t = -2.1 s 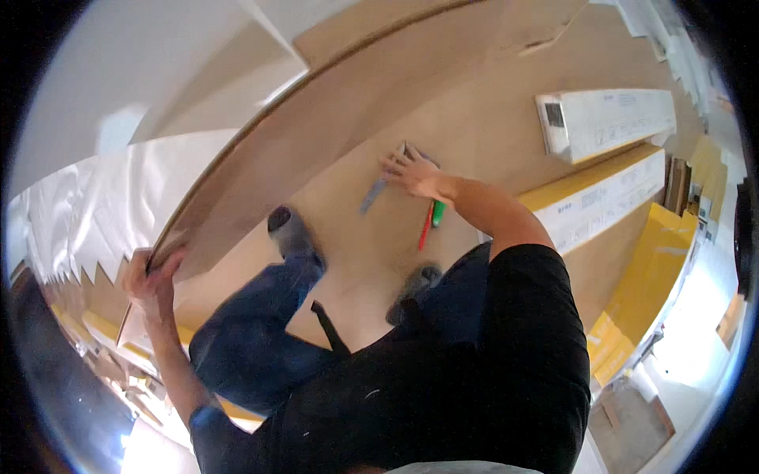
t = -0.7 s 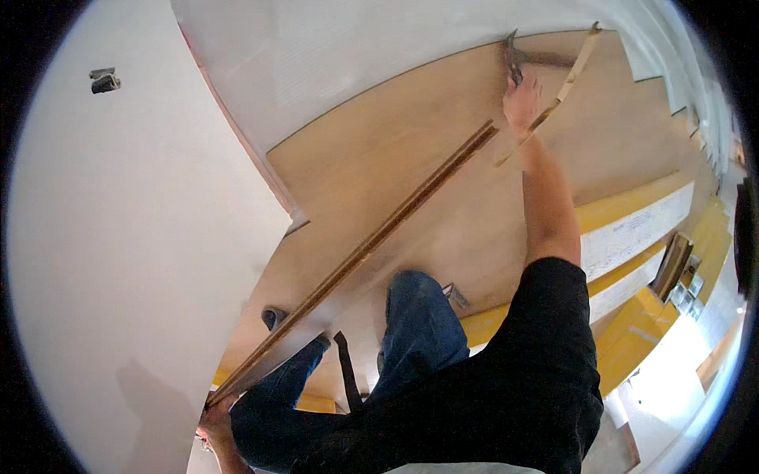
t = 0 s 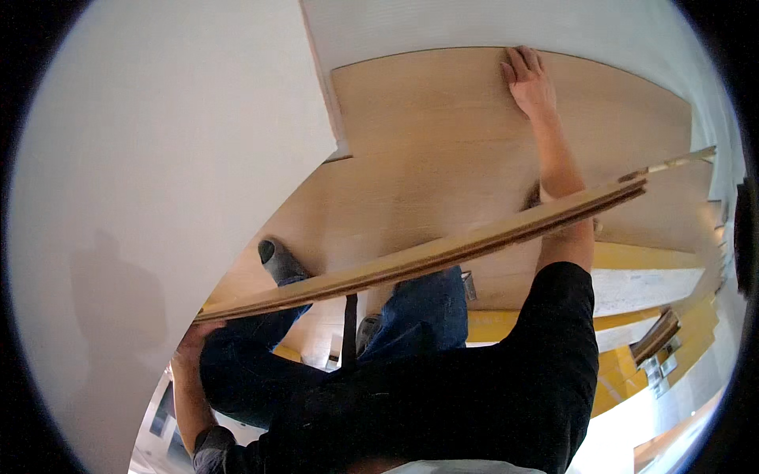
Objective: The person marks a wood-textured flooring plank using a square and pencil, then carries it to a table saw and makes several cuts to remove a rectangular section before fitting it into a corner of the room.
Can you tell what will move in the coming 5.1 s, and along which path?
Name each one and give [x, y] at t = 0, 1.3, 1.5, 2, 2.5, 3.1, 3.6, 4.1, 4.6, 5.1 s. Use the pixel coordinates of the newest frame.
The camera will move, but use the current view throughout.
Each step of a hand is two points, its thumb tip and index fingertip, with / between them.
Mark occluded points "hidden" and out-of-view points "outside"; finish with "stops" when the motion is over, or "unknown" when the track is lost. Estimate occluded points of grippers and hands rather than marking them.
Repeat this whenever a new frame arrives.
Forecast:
notched wood-textured flooring plank: [350, 282] [374, 271] [379, 246] [314, 298] [240, 305] [232, 251] [240, 232] [237, 224] [237, 219] [224, 199]
plain wood-textured flooring plank: [498, 97] [504, 74] [524, 20] [571, 45] [571, 45] [571, 45] hidden hidden hidden hidden
left hand: [220, 316]/[198, 311] [221, 333]/[199, 325] [225, 332]/[203, 321] [235, 333]/[206, 323] [189, 304]/[172, 300] [181, 251]/[174, 255] [182, 232]/[179, 235] [180, 222]/[180, 224] [181, 215]/[182, 215] [176, 195]/[177, 196]
right hand: [509, 64]/[517, 46] [532, 28]/[540, 30] outside [489, 227]/[476, 219] [390, 307]/[379, 299] [313, 251]/[314, 252] [300, 237]/[302, 238] [292, 231]/[294, 234] [286, 225]/[289, 227] [278, 204]/[282, 207]

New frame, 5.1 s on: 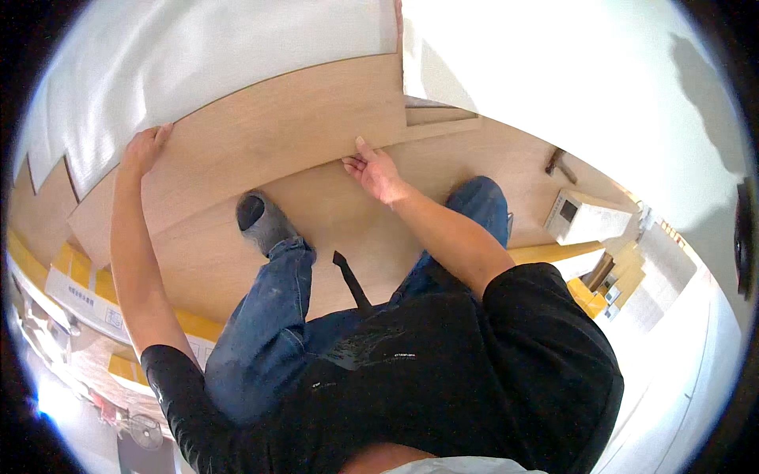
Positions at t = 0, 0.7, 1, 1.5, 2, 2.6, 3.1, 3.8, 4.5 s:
notched wood-textured flooring plank: [263, 130] [259, 91] [261, 85] [260, 73] [218, 96] [195, 97] [197, 97] [198, 98] [229, 99]
left hand: [170, 125]/[159, 135] [178, 71]/[163, 91] [176, 71]/[165, 83] [164, 62]/[156, 67] [169, 74]/[162, 77] [187, 51]/[179, 68] [186, 52]/[180, 67] [182, 54]/[179, 70] [171, 74]/[164, 82]
right hand: [359, 139]/[352, 146] [358, 108]/[353, 121] [356, 106]/[353, 116] [347, 104]/[343, 120] [349, 105]/[347, 117] [373, 100]/[379, 118] [377, 99]/[383, 116] [377, 100]/[382, 118] [341, 121]/[351, 139]

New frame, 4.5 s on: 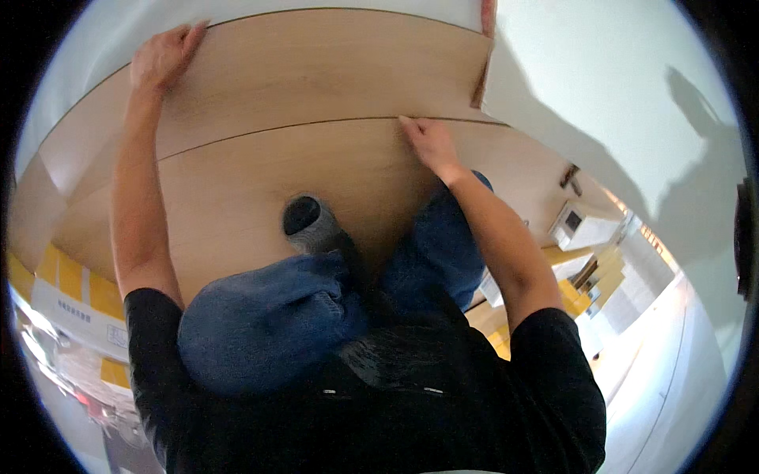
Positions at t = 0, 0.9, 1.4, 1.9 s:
notched wood-textured flooring plank: [279, 71] [295, 61] [295, 68] [257, 73]
left hand: [203, 29]/[186, 41] [170, 31]/[158, 40] [169, 39]/[156, 48] [216, 19]/[206, 24]
right hand: [406, 117]/[411, 137] outside/[408, 12] [403, 6]/[414, 24] [416, 10]/[421, 6]

